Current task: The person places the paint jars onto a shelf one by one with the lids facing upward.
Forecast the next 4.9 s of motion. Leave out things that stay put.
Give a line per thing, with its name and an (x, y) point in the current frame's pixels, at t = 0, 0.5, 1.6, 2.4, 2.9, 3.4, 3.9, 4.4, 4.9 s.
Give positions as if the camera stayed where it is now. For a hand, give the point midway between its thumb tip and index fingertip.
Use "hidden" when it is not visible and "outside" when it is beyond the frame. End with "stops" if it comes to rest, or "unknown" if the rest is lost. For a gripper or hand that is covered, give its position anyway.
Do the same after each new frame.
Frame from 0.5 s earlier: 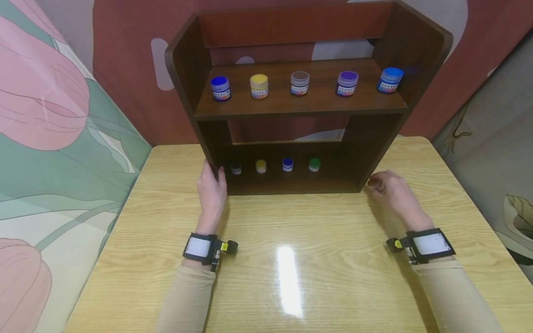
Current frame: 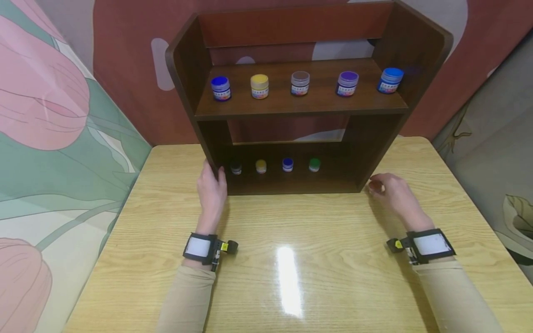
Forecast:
small red paint jar: (375, 187) (375, 189) (373, 190) (372, 192) (366, 195) (356, 191) (350, 185) (346, 176) (342, 171)
right hand: (375, 187) (375, 189) (373, 191) (372, 191) (365, 196) (356, 190) (349, 184) (346, 175) (344, 168)

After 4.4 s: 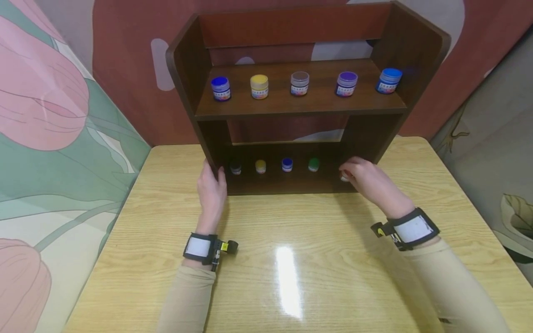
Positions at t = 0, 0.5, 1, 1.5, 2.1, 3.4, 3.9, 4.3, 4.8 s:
small red paint jar: (346, 176) (341, 171) (339, 169) (337, 167) (338, 165) hidden hidden hidden hidden

